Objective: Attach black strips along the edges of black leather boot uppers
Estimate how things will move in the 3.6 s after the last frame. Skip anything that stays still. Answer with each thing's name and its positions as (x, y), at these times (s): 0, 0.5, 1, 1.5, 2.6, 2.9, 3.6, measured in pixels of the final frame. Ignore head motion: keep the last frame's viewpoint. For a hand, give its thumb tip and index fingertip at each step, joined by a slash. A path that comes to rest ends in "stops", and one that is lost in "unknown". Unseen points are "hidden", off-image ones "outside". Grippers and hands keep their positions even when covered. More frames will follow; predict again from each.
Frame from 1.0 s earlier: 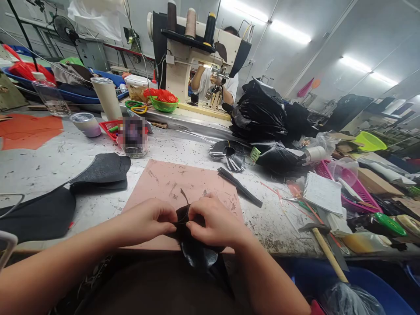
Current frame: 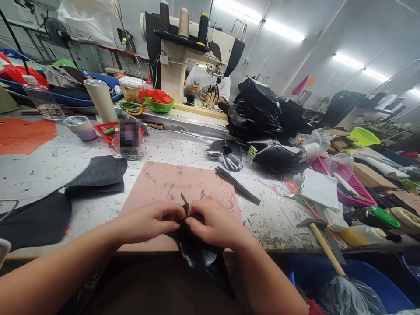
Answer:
black leather boot upper: (196, 246) (198, 242) (196, 241) (198, 242) (200, 238) stops
left hand: (180, 229)/(181, 229) (183, 224)/(178, 226) (187, 222)/(179, 222) (184, 226)/(185, 221) (189, 220)/(188, 219) stops
right hand: (188, 222)/(187, 224) (194, 216)/(201, 223) (196, 219)/(201, 222) (195, 218)/(199, 223) (199, 217)/(203, 220) stops

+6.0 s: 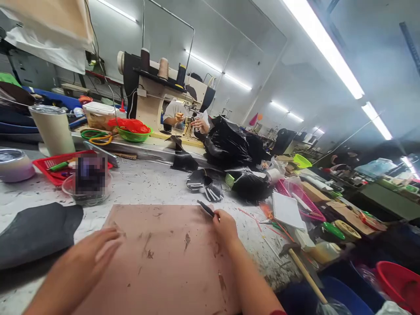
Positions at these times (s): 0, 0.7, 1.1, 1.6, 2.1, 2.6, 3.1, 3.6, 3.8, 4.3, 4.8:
black zipper strip: (208, 210) (193, 249) (190, 256) (191, 279) (175, 285) (174, 278) (171, 279) (175, 267) (175, 275) (197, 283) outside
black zipper strip: (208, 210) (187, 250) (182, 259) (183, 277) (169, 286) (167, 280) (160, 285) (149, 295) (150, 287) (144, 307) hidden
left hand: (114, 244)/(114, 239) (195, 261)/(195, 252) (187, 274)/(191, 261) (178, 273)/(178, 265) (168, 268)/(166, 256) (169, 277)/(169, 257) (176, 299)/(174, 280) (174, 293)/(166, 294) (171, 291)/(157, 301) (172, 303)/(161, 311) unknown
right hand: (216, 217)/(212, 217) (196, 259)/(190, 256) (195, 266)/(188, 263) (189, 277)/(185, 262) (171, 275)/(170, 254) (174, 273)/(173, 260) (169, 289)/(173, 271) (175, 288)/(176, 264) (167, 297)/(169, 257) (170, 308)/(173, 298) outside

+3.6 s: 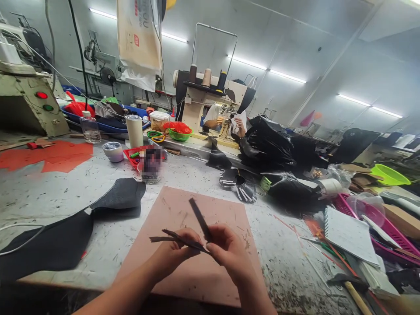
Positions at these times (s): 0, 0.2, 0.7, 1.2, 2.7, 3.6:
black zipper strip: (205, 232) (205, 237) (223, 250) (247, 287) (203, 254) (201, 252)
black zipper strip: (187, 242) (188, 238) (183, 249) hidden (183, 185) (183, 185)
left hand: (204, 246)/(198, 248) (202, 244)/(192, 250) (202, 255)/(194, 259) unknown
right hand: (205, 246)/(207, 232) (199, 250)/(201, 226) (201, 258)/(203, 253) outside/(226, 307) (206, 254)/(203, 249) (226, 268)/(221, 257)

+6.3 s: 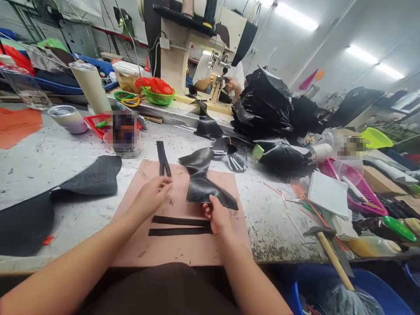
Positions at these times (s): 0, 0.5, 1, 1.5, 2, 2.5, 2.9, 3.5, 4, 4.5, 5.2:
black zipper strip: (184, 227) (191, 233) (190, 235) (190, 236) (191, 236) (216, 259) (217, 263) (244, 252) (231, 245) (219, 240) (218, 244)
black leather boot upper: (203, 179) (205, 196) (206, 198) (207, 198) (207, 199) (204, 194) (204, 192) (206, 195) (203, 192) (197, 199) (196, 196)
left hand: (173, 185)/(172, 186) (174, 237)/(181, 228) (178, 240)/(178, 238) (179, 242)/(176, 240) (185, 245)/(176, 241) (191, 244)/(189, 224) (196, 239)/(191, 222) (203, 251)/(201, 224) (200, 247)/(200, 222) (188, 248)/(190, 223) (214, 251)/(200, 230)
right hand: (207, 193)/(207, 203) (197, 215)/(196, 221) (195, 219)/(196, 228) (196, 220)/(202, 216) (197, 219)/(205, 212) (212, 218)/(215, 211) (212, 221)/(212, 215) (247, 214)/(243, 211) (241, 227)/(234, 218) (229, 229)/(221, 221) (219, 235)/(211, 228)

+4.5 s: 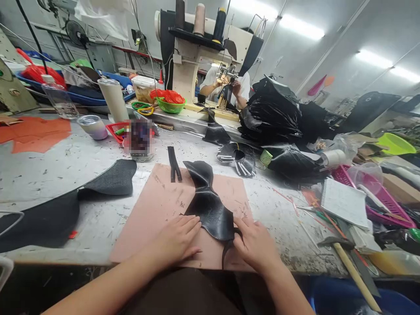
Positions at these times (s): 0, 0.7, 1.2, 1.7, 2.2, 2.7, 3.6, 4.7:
black zipper strip: (229, 243) (227, 246) (222, 231) (229, 233) (224, 248) (224, 251) (225, 245) (224, 247)
black leather boot upper: (207, 200) (207, 198) (207, 190) (208, 191) (211, 194) (211, 194) (211, 192) (209, 190)
left hand: (198, 249)/(200, 225) (224, 253)/(210, 231) (199, 196)/(195, 203) (204, 199)/(198, 208) (198, 234)/(201, 235) (204, 231)/(206, 218) (209, 232)/(207, 216) (212, 252)/(211, 219)
right hand: (239, 231)/(230, 223) (229, 237)/(221, 229) (230, 240)/(223, 242) (230, 235)/(231, 228) (219, 221)/(220, 212) (217, 221)/(217, 211) (220, 218)/(220, 218) (220, 217)/(222, 218)

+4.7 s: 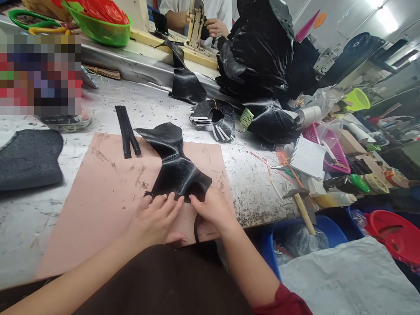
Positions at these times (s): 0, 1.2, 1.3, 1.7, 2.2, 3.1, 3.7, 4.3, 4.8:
black zipper strip: (196, 225) (196, 218) (195, 221) (173, 234) (174, 230) hidden hidden (188, 215) (189, 230)
black leather boot upper: (177, 166) (179, 163) (180, 166) (175, 175) (177, 175) (178, 175) (177, 175) (180, 171) (188, 176)
left hand: (184, 232)/(181, 199) (195, 235)/(195, 203) (192, 224)/(186, 207) (183, 210)/(176, 204) (185, 207)/(176, 198) (189, 216)/(172, 196) (191, 217)/(172, 196) (201, 208)/(186, 193) (181, 240)/(172, 243)
right hand: (191, 195)/(194, 194) (203, 197)/(204, 196) (201, 198)/(200, 194) (184, 209)/(183, 203) (187, 211)/(186, 210) (186, 213)/(185, 213) (184, 212)/(188, 208) (203, 207)/(200, 192) (212, 216)/(204, 195)

